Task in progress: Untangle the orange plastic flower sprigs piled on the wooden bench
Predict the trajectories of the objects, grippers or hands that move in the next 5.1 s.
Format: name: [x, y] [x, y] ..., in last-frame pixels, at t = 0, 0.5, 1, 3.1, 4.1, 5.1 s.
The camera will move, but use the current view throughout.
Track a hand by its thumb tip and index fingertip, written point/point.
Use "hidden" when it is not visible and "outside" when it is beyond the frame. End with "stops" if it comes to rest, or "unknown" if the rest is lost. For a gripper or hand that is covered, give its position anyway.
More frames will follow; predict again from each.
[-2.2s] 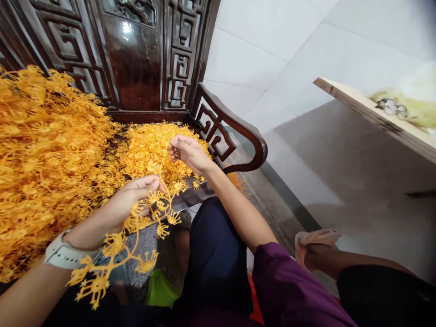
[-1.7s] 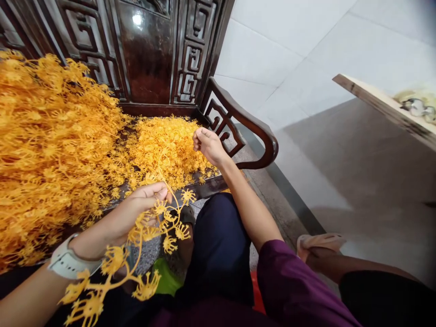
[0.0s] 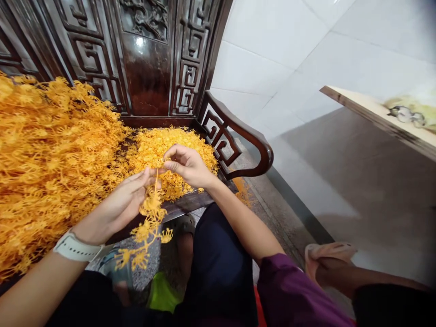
orange plastic flower sprig: [150, 218] [149, 211] [140, 236] [152, 205] [144, 202] [136, 188]
left hand: [158, 173]/[160, 177] [174, 182]/[164, 185] [173, 193]/[169, 200] [162, 186]/[159, 197] [142, 168]/[137, 177] [135, 163]/[143, 169]
right hand: [161, 166]/[166, 162] [166, 157]/[174, 156] [191, 141]/[197, 139] [174, 142]/[181, 147] [149, 178]/[154, 176] [176, 147]/[177, 142]

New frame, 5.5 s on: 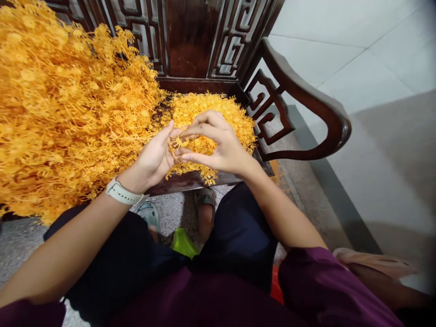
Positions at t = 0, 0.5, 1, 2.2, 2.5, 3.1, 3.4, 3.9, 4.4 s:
orange plastic flower sprig: [178, 154] [184, 160] [182, 167] [191, 167] [182, 170] [174, 171] [174, 161] [180, 163] [162, 164]
left hand: [178, 119]/[192, 129] [177, 120]/[182, 131] [192, 126]/[182, 141] [199, 141]/[186, 146] [199, 155]/[184, 152] [200, 136]/[199, 146] [191, 138]/[181, 151] [202, 133]/[195, 147] [177, 119]/[175, 122]
right hand: [184, 159]/[184, 141] [204, 125]/[204, 130] [202, 121]/[207, 124] [197, 124]/[201, 129] [197, 132]/[201, 134] [224, 109]/[226, 105] [197, 136]/[198, 135] [217, 123]/[213, 131] [240, 102]/[237, 109]

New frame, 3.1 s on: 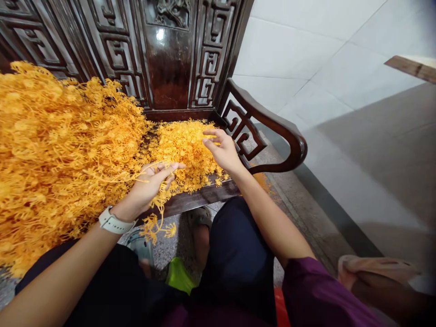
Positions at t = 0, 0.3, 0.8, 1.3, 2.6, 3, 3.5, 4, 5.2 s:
orange plastic flower sprig: [159, 198] [159, 188] [162, 191] [146, 194] [164, 191] [171, 187] [168, 192] [163, 184] [157, 183]
left hand: [181, 163]/[182, 172] [175, 165]/[166, 178] [180, 163]/[176, 174] [158, 153]/[157, 155] [175, 162]/[170, 165] [184, 160]/[178, 171] [191, 170]/[181, 177] [180, 153]/[174, 157] [178, 154]/[169, 155]
right hand: [202, 138]/[203, 134] [178, 165]/[180, 163] [190, 156]/[190, 160] [209, 136]/[209, 140] [175, 160]/[178, 159] [180, 163]/[187, 161] [197, 168]/[198, 168] [202, 141]/[209, 126] [176, 162]/[171, 156]

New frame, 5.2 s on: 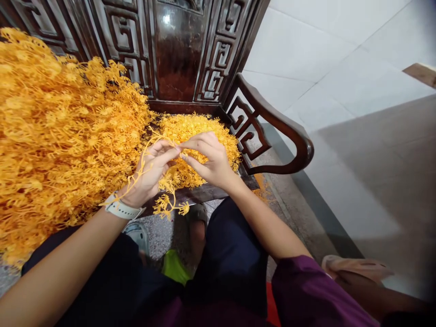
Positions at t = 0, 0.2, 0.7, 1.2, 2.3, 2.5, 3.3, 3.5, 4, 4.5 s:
orange plastic flower sprig: [162, 177] [162, 182] [166, 185] [162, 180] [153, 177] [152, 179] [172, 164] [176, 168] [183, 186] [167, 163]
left hand: [186, 148]/[175, 149] [185, 148]/[178, 152] [187, 154]/[177, 158] [180, 147]/[173, 144] [167, 135]/[160, 136] [164, 133]/[163, 135] [187, 155]/[178, 146] [192, 163]/[185, 159] [192, 187]/[194, 186] [185, 158]/[185, 144]
right hand: [183, 157]/[178, 150] [184, 155]/[181, 149] [191, 157]/[192, 155] [205, 134]/[211, 121] [203, 134]/[203, 124] [201, 139]/[202, 132] [188, 145]/[195, 145] [194, 145]/[200, 145] [203, 174]/[200, 170] [222, 129]/[224, 118]

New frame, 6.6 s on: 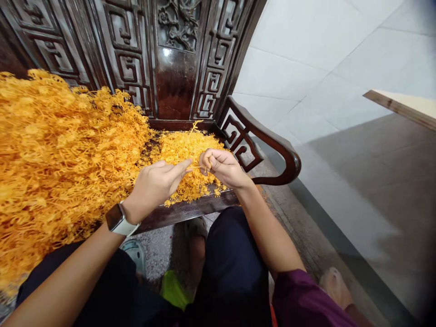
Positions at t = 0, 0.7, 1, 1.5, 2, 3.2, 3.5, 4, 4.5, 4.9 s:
orange plastic flower sprig: [191, 165] [148, 149] [175, 164] [184, 168] [166, 158] [193, 172] [184, 196] [182, 199] [175, 198] [170, 198]
left hand: [185, 173]/[191, 163] [150, 147]/[152, 155] [179, 168]/[179, 169] [181, 173]/[171, 186] [172, 171]/[172, 168] [190, 181]/[192, 180] [182, 191]/[186, 190] [180, 195]/[186, 194] [172, 196]/[177, 195] [169, 198]/[171, 194]
right hand: [208, 159]/[210, 169] [208, 152]/[207, 145] [198, 156]/[191, 157] [212, 151]/[207, 159] [211, 151]/[209, 145] [200, 151]/[206, 152] [232, 136]/[229, 142] [205, 146]/[200, 140] [221, 136]/[215, 143] [213, 147]/[217, 136]

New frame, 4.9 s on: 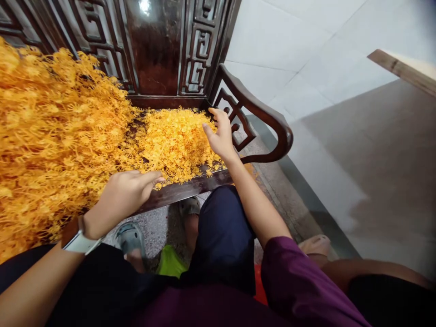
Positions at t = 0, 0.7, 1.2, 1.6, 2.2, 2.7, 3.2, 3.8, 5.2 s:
orange plastic flower sprig: [158, 182] [173, 182] [165, 181] [174, 181] [177, 175] [121, 126] [114, 128] [128, 132] [136, 113]
left hand: [156, 182]/[159, 177] [169, 178]/[176, 178] [162, 175]/[169, 175] [170, 182]/[172, 182] [169, 177]/[173, 177] [119, 126]/[128, 129] [85, 98]/[121, 109] [158, 144]/[156, 131] [127, 113]/[123, 128]
right hand: [202, 124]/[206, 112] [204, 110]/[206, 124] [201, 121]/[204, 116] [164, 154]/[166, 151] [179, 142]/[182, 140] [231, 151]/[224, 143] [180, 137]/[179, 127] [185, 117]/[178, 142] [172, 133]/[181, 137]

